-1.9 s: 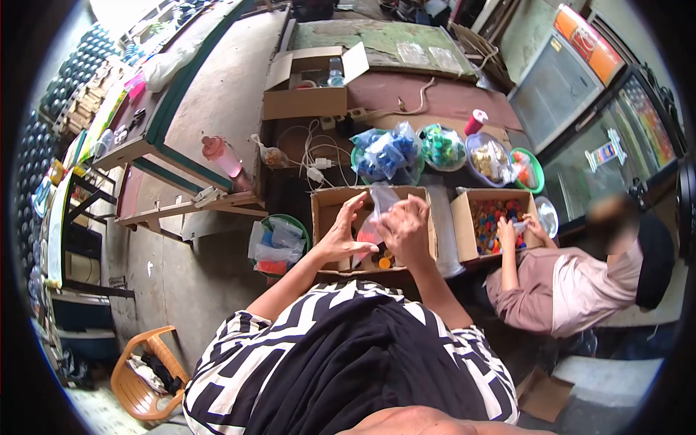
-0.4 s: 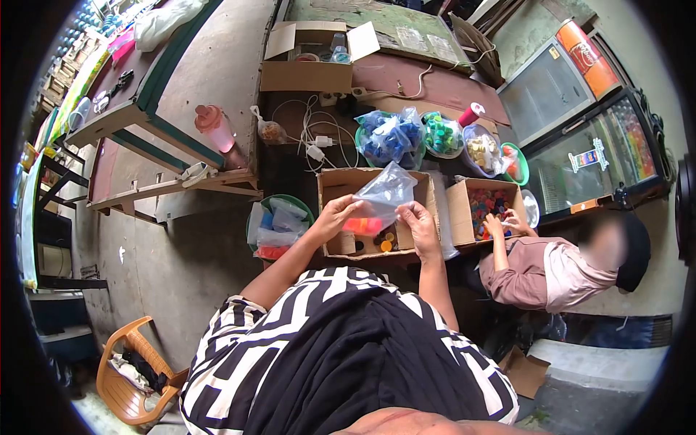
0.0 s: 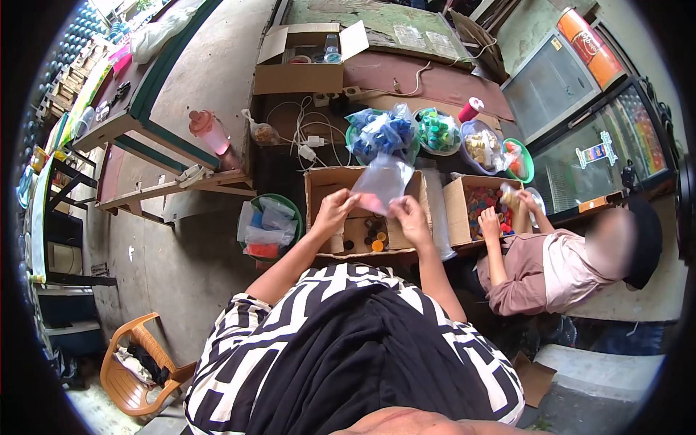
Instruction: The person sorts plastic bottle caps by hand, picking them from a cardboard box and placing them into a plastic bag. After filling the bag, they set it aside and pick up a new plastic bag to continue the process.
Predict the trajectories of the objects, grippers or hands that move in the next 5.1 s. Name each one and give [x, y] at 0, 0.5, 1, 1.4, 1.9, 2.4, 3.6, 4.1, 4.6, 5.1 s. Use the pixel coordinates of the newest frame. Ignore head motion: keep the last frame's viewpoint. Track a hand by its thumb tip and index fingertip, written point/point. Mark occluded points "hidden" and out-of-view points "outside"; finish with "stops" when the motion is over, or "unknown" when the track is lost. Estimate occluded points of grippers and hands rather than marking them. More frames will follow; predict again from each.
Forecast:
clear plastic bag of red-orange caps: [381, 185] [359, 223] [357, 228] [370, 242] [364, 246] [367, 251] [377, 235] [376, 229] [379, 236] [382, 240]
left hand: [357, 195]/[355, 201] [344, 232]/[340, 217] [354, 239]/[350, 221] [360, 241]/[355, 239] [349, 242]/[343, 247] [356, 249]/[348, 241] [371, 219]/[366, 217] [372, 220]/[368, 216] [371, 221]/[367, 223] [376, 225]/[370, 231]
right hand: [392, 202]/[391, 201] [366, 247]/[371, 206] [367, 234]/[366, 227] [381, 245]/[378, 233] [379, 234]/[381, 236] [374, 243]/[378, 235] [381, 223]/[377, 214] [388, 224]/[377, 215] [380, 222]/[380, 223] [381, 229]/[382, 228]

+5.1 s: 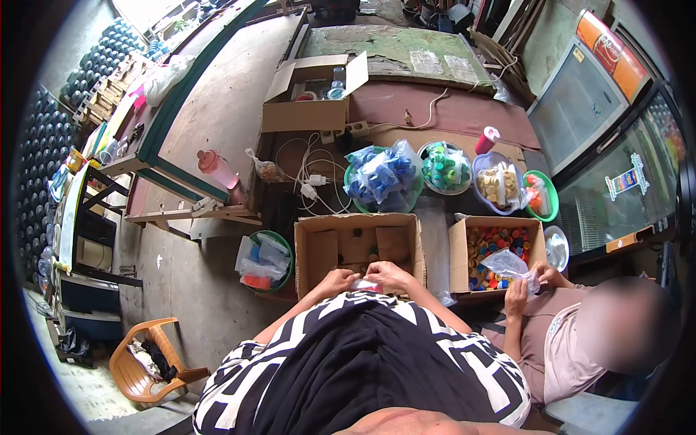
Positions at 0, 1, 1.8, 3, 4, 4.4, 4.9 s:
clear plastic bag of red-orange caps: [365, 286] [366, 281] [379, 249] [468, 209] [539, 198] stops
left hand: [359, 272]/[355, 276] [362, 278]/[360, 275] [375, 247]/[374, 239] [305, 259]/[303, 234] [308, 261]/[306, 236] [305, 264]/[304, 237] [304, 264]/[305, 237]
right hand: [365, 276]/[368, 274] [371, 281]/[371, 274] [385, 252]/[388, 241] [472, 212]/[475, 208] [545, 196]/[550, 208] [534, 200]/[539, 214] [536, 197]/[547, 193]

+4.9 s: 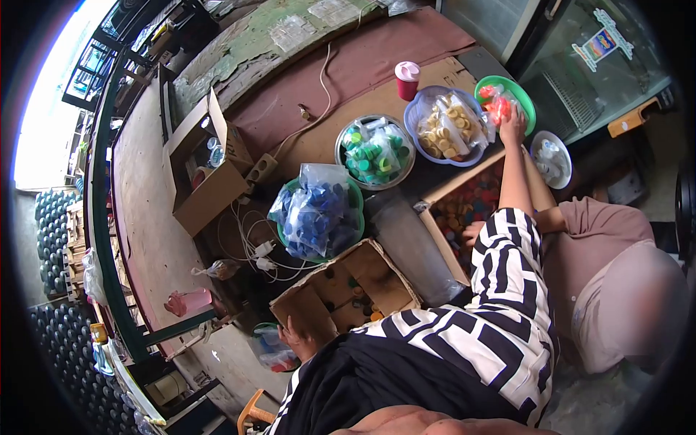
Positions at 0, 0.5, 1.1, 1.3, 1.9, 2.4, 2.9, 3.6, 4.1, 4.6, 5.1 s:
clear plastic bag: hidden hidden [408, 245] [408, 245] [413, 268] [354, 371] [360, 386] [358, 369] [329, 378] [349, 384] [352, 376]
left hand: [305, 332]/[289, 314] [305, 331]/[286, 315] [305, 329]/[287, 316] [305, 329]/[287, 317] [306, 327]/[281, 319] [364, 388]/[355, 375] [345, 393]/[341, 389] [324, 380]/[321, 375] [312, 384]/[309, 384] [346, 395]/[335, 389] [341, 385]/[339, 385]
right hand: [503, 113]/[513, 101] [468, 176]/[466, 171] [420, 265]/[418, 256] [425, 266]/[427, 260] [433, 289]/[429, 284] [354, 390]/[351, 384] [368, 388]/[368, 381] [391, 365]/[389, 359] [343, 384]/[343, 375] [354, 382]/[357, 379] [358, 373]/[356, 368]

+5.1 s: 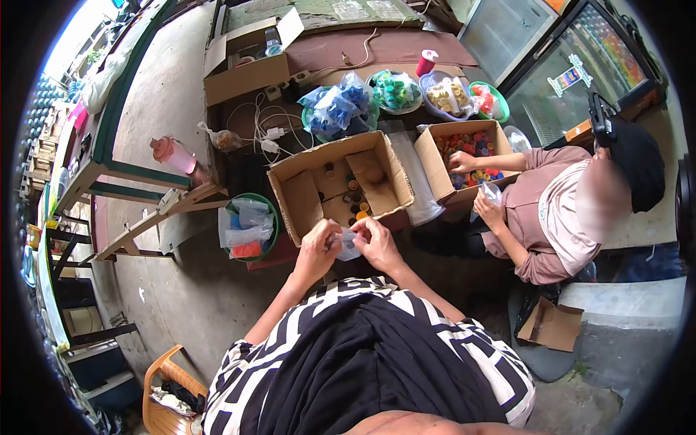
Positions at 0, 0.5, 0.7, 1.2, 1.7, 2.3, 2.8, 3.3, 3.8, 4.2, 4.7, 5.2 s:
clear plastic bag: [347, 244] [378, 199] [372, 179] [345, 184] [349, 170] [357, 175] [348, 171] [349, 172] [348, 173] [357, 176] [358, 184] [347, 196]
red bottle cap: hidden hidden hidden hidden [446, 153] [367, 161] hidden hidden hidden hidden hidden hidden
red bottle cap: hidden hidden hidden hidden hidden hidden hidden hidden hidden [456, 156] [460, 168] [385, 178]
left hand: [338, 239]/[338, 230] [358, 195]/[371, 182] [351, 178]/[358, 158] [343, 192]/[341, 166] [345, 175]/[346, 149] [353, 175]/[363, 151] [341, 174]/[347, 151] [341, 172]/[348, 152] [340, 172]/[345, 152] [347, 176]/[355, 155] [348, 186]/[358, 163] [368, 185]/[359, 178]
right hand: [356, 236]/[357, 226] [388, 186]/[390, 175] [423, 151]/[424, 150] [436, 156]/[433, 156] [443, 150]/[443, 148] [370, 160]/[363, 152] [378, 150]/[380, 141] [443, 143]/[443, 138] [449, 149]/[450, 145] [448, 152]/[454, 146] [452, 165]/[459, 161] [390, 172]/[383, 169]

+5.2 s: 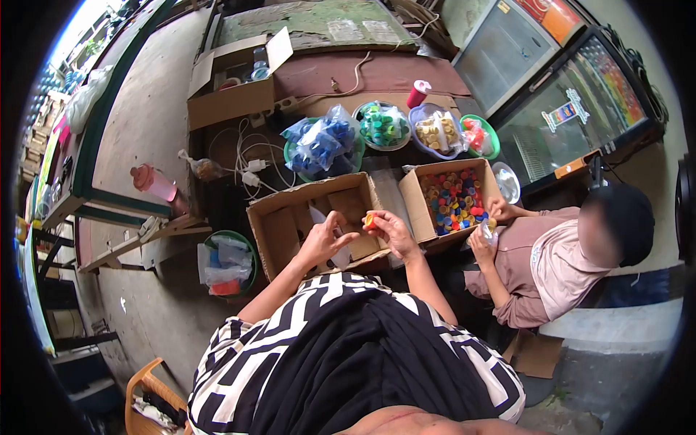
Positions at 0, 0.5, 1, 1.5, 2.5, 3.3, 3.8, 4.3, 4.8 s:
clear plastic bag: [332, 239] [334, 236] [331, 234] [333, 251] [339, 256] [344, 258] stops
red bottle cap: [371, 222] [348, 230] [347, 230] [348, 228] [349, 232] stops
left hand: [353, 231]/[345, 221] [349, 234]/[344, 223] [350, 235]/[344, 223] [343, 225]/[338, 223] [342, 227]/[344, 229] stops
right hand: [376, 216]/[370, 211] [357, 222]/[349, 220] [355, 224]/[347, 222] [353, 226]/[344, 218] [348, 238]/[346, 222] [347, 240]/[345, 227] stops

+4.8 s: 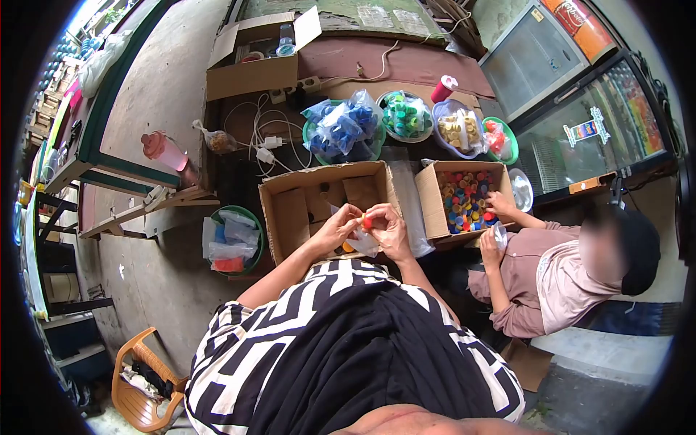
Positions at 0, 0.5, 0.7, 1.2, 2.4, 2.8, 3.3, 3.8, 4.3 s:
clear plastic bag: [363, 243] [364, 236] [364, 237] [365, 236] [341, 218] [351, 218] [329, 202] [325, 194] [332, 192]
red bottle cap: [368, 222] [366, 216] [367, 216] [367, 219] [373, 209] [359, 217] [326, 202] [329, 198] [331, 194]
left hand: [361, 216]/[362, 214] [360, 216]/[361, 208] [360, 217]/[361, 211] [361, 216]/[365, 211] [334, 208]/[336, 200] [335, 214]/[354, 199] [312, 209]/[329, 182] [308, 196]/[319, 174] [317, 194]/[331, 176]
right hand: [365, 225]/[367, 216] [361, 224]/[364, 207] [364, 224]/[366, 208] [365, 224]/[367, 210] [371, 211]/[376, 201] [357, 224]/[364, 207] [429, 189]/[428, 185] [454, 201]/[455, 197] [449, 196]/[454, 194]

